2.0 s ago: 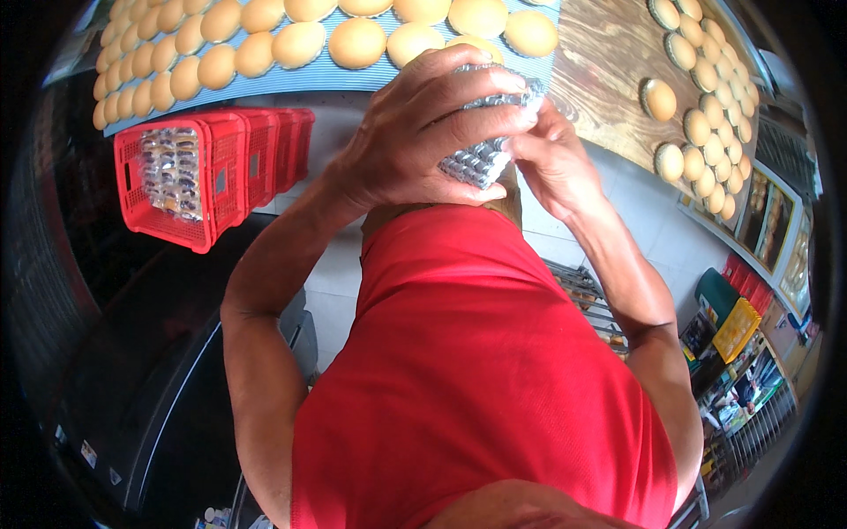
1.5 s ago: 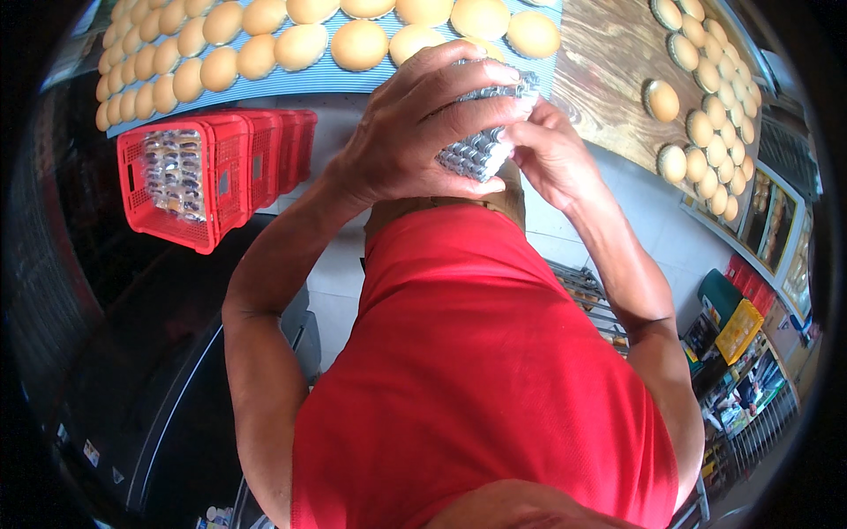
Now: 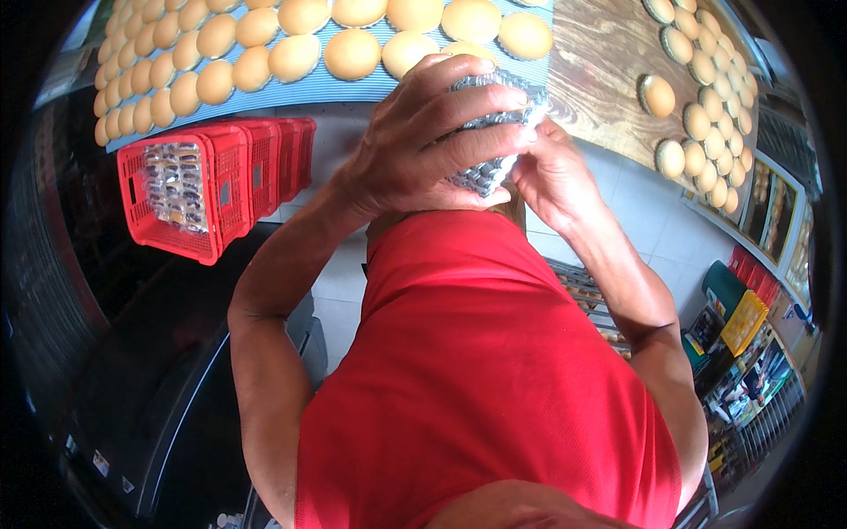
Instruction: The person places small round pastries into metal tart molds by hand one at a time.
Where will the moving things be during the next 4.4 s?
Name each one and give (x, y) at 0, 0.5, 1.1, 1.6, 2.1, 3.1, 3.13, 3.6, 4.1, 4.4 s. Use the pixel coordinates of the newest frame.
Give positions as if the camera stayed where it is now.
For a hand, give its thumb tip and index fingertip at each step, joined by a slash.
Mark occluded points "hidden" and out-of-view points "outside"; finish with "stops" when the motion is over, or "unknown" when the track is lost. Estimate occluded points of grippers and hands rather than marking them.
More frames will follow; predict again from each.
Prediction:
stack of fluted metal tart molds: (492, 132) (491, 130) (493, 125) (445, 111) (451, 108) (438, 121) (439, 121) (481, 144) (540, 156) (539, 171)
round golden pastry: (656, 95) (656, 95) (656, 95) (656, 95) (656, 95) (656, 95) (656, 95) (656, 95) (632, 81) (562, 134)
fluted metal tart mold: (650, 97) (650, 97) (650, 97) (650, 97) (650, 97) (650, 97) (650, 97) (650, 97) (618, 82) (546, 148)
left hand: (492, 180)/(520, 134) (490, 183)/(513, 130) (498, 179)/(519, 121) (466, 164)/(432, 77) (468, 165)/(416, 61) (454, 172)/(396, 73) (455, 172)/(397, 73) (453, 141)/(460, 89) (538, 146)/(536, 118) (548, 149)/(545, 126)
right hand: (508, 135)/(495, 97) (503, 152)/(494, 105) (507, 145)/(500, 102) (626, 166)/(629, 165) (631, 180)/(627, 175) (644, 173)/(613, 153) (645, 176)/(613, 155) (642, 136)/(666, 132) (617, 106)/(616, 73) (572, 176)/(539, 114)

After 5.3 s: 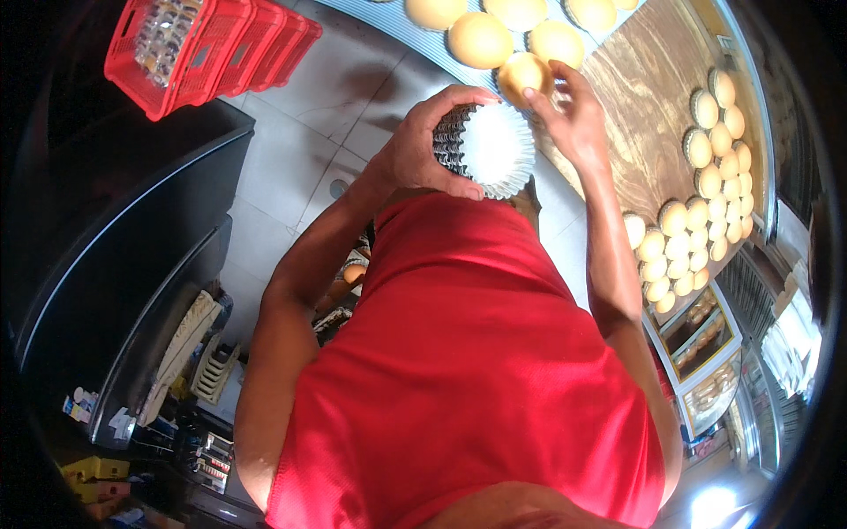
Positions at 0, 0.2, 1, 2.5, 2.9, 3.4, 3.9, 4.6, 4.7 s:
stack of fluted metal tart molds: (484, 149) (526, 143) (618, 155) (654, 199) (663, 214) (672, 200) (679, 192) (677, 208) (676, 213)
fluted metal tart mold: (500, 151) (542, 144) hidden hidden hidden hidden hidden hidden hidden
left hand: (476, 192)/(491, 99) (519, 193)/(540, 97) (603, 193)/(661, 166) (632, 240)/(694, 250) (632, 257)/(694, 267) (647, 245)/(707, 263) (652, 242)/(712, 248) (650, 253)/(701, 262) (648, 257)/(698, 268)
right hand: (526, 91)/(552, 65) (566, 121)/(573, 90) (616, 168)/(617, 144) (639, 208)/(652, 170) (649, 216)/(660, 180) (652, 208)/(663, 175) (662, 210)/(671, 178) (654, 230)/(662, 198) (651, 230)/(659, 200)

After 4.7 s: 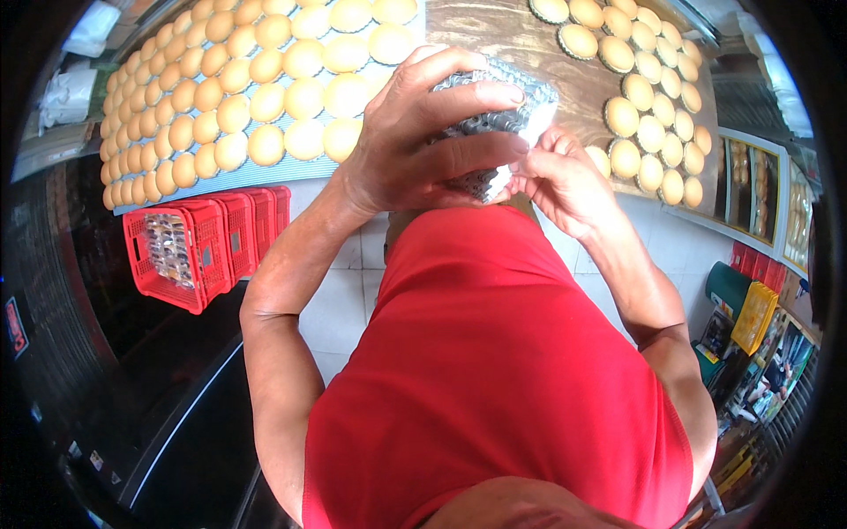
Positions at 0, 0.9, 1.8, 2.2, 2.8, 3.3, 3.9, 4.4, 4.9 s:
stack of fluted metal tart molds: (495, 130) (500, 126) (504, 123) (502, 120) (499, 120) (496, 124) (498, 132) (452, 100) (389, 107)
left hand: (495, 187)/(518, 148) (504, 188)/(529, 143) (510, 183)/(533, 139) (512, 185)/(522, 133) (504, 180)/(521, 136) (504, 189)/(522, 143) (507, 191)/(519, 147) (476, 160)/(430, 66) (339, 107)/(351, 63)
right hand: (514, 160)/(500, 132) (516, 166)/(502, 124) (517, 157)/(496, 120) (512, 155)/(493, 120) (506, 161)/(491, 127) (496, 157)/(479, 128) (514, 140)/(503, 111) (562, 169)/(562, 161) (586, 211)/(580, 206)

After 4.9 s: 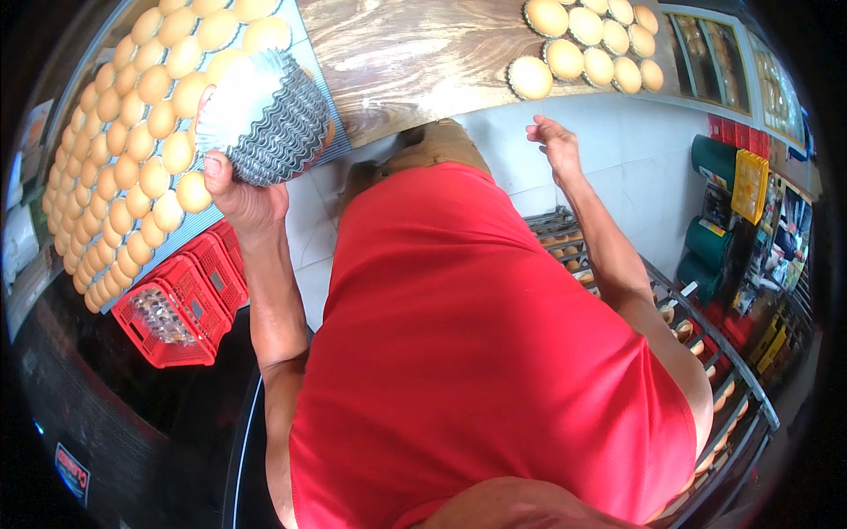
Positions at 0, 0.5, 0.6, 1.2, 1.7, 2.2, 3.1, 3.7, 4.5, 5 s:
stack of fluted metal tart molds: (265, 119) (303, 130) (324, 128) (387, 103) (408, 99) (392, 81) outside outside (369, 47) (410, 18)
round golden pastry: (529, 77) (526, 62) (520, 56) (442, 19) outside outside hidden hidden outside outside
fluted metal tart mold: (525, 79) (521, 60) (513, 53) (418, 3) outside outside outside outside hidden hidden
left hand: (205, 158)/(215, 92) (245, 161)/(265, 101) (272, 150)/(291, 93) (358, 99)/(376, 66) (377, 70)/(412, 61) (368, 55)/(384, 50) (403, 1)/outside outside (401, 93)/(356, 22) (430, 77)/outside
right hand: (540, 125)/(532, 121) (524, 102)/(543, 69) (515, 94)/(531, 53) (470, 73)/(456, 34) (424, 72)/(374, 48) (400, 38)/(355, 22) outside outside (408, 13)/(416, 6) outside

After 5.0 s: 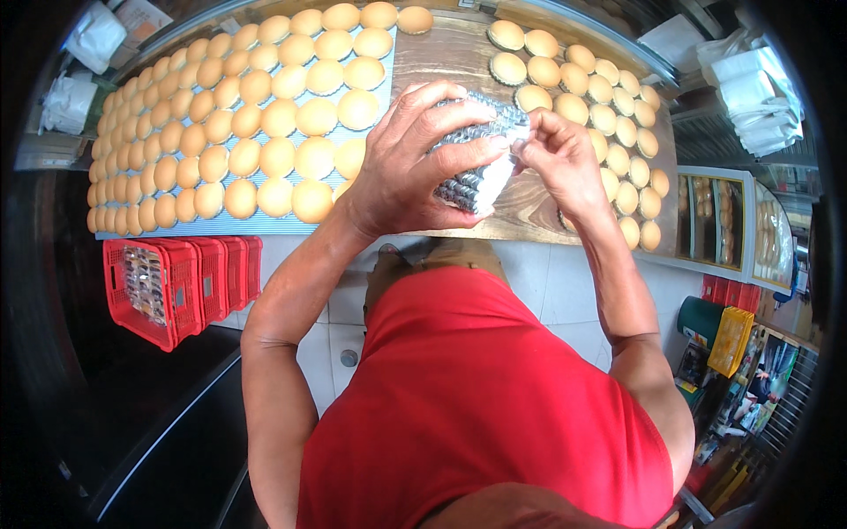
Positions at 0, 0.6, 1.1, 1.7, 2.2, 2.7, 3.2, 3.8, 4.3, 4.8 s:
stack of fluted metal tart molds: (479, 153) (503, 149) (508, 153) (520, 154) (517, 152) (529, 164) (516, 160) (526, 148) (519, 149) (495, 153)
left hand: (475, 199)/(504, 148) (503, 193)/(531, 142) (505, 189)/(536, 140) (510, 192)/(546, 149) (513, 190)/(545, 139) (511, 202)/(558, 163) (512, 199)/(540, 146) (534, 196)/(538, 135) (527, 197)/(523, 124) (495, 198)/(465, 109)
right hand: (511, 146)/(515, 140) (521, 138)/(524, 139) (530, 154)/(533, 141) (526, 148)/(530, 126) (530, 155)/(532, 128) (530, 158)/(526, 124) (532, 161)/(530, 133) (535, 140)/(527, 110) (530, 141)/(527, 109) (557, 168)/(567, 144)

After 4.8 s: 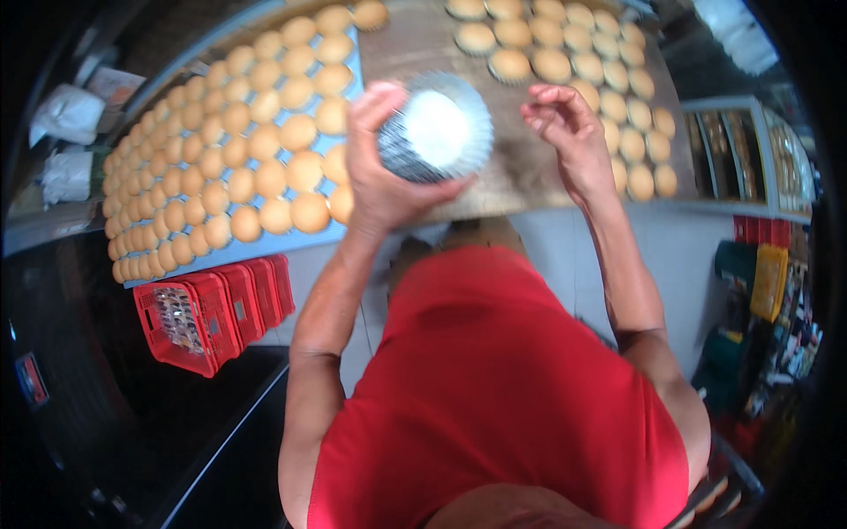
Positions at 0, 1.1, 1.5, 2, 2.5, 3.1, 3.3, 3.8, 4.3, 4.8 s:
stack of fluted metal tart molds: (435, 128) (452, 158) (468, 156) (476, 173) stops
round golden pastry: (466, 7) hidden hidden hidden (453, 8) (394, 53) (392, 52) (391, 52) (361, 35) (357, 35)
fluted metal tart mold: (463, 11) hidden hidden hidden (455, 19) (402, 85) (400, 85) (394, 80) (374, 92) (390, 97)
round pastry in fluted mold: (475, 38) (475, 38) (475, 38) (475, 38) (475, 38) (475, 38) (475, 38) (475, 38) (475, 38) (460, 46)
left hand: (465, 173)/(397, 93) (449, 157)/(428, 129) (466, 161)/(442, 133) (477, 206)/(455, 155) (438, 153)/(408, 127) (426, 76)/(386, 53) (423, 76)/(387, 55) (408, 65)/(381, 54) (329, 80)/(347, 60) (336, 82)/(370, 53)
right hand: (531, 125)/(536, 97) (593, 211)/(571, 199) (603, 224)/(577, 212) (560, 132)/(573, 119) (452, 27)/outside (402, 76)/(386, 63) (401, 66)/(387, 60) (399, 65)/(387, 61) (371, 40)/(385, 18) (469, 63)/(454, 33)

